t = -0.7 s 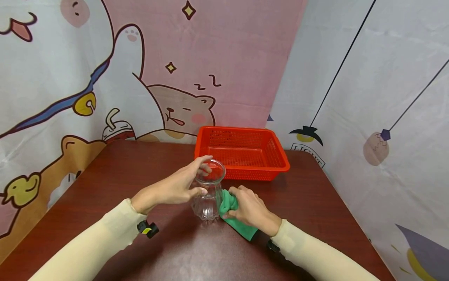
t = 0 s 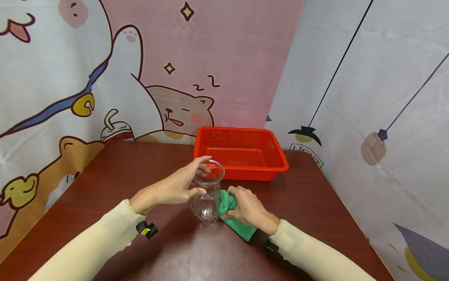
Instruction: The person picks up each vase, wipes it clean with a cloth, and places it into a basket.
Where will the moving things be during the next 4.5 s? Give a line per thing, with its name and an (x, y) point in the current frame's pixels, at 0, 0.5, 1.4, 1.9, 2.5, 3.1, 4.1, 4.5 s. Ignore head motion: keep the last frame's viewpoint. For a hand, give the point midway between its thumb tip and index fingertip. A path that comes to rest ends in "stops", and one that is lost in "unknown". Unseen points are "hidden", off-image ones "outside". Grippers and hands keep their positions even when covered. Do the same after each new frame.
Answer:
green cloth: (235, 215) (235, 215) (234, 207) (233, 204) (233, 197) (237, 185) (244, 184) (259, 185)
right hand: (229, 210) (228, 208) (225, 197) (224, 190) (223, 185) (228, 170) (236, 170) (253, 169)

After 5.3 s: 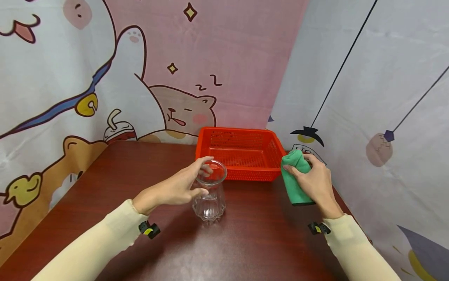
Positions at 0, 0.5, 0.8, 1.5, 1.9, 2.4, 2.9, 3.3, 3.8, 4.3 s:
green cloth: (297, 179) (305, 180) (305, 184) (303, 189) (303, 189) (300, 195) stops
right hand: (298, 160) (309, 165) (310, 170) (309, 180) (312, 173) (302, 156) (284, 150) (276, 152) (276, 152) unknown

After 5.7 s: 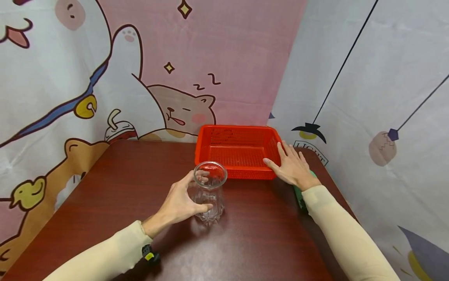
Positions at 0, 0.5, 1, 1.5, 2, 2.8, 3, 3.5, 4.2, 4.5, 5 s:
clear glass vase: (209, 193) (204, 180) (205, 160) (205, 143) (212, 131) (221, 124) (223, 125) (229, 128) (234, 136) (234, 138) (236, 145)
left hand: (215, 191) (210, 178) (210, 157) (210, 142) (216, 128) (229, 119) (232, 121) (239, 125) (244, 134) (244, 138) (246, 145)

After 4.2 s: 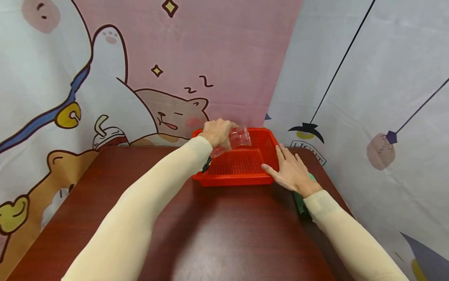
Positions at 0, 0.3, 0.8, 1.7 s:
clear glass vase: (229, 140) (229, 142) (231, 149) (234, 153)
left hand: (239, 138) (240, 142) (242, 149) (243, 152)

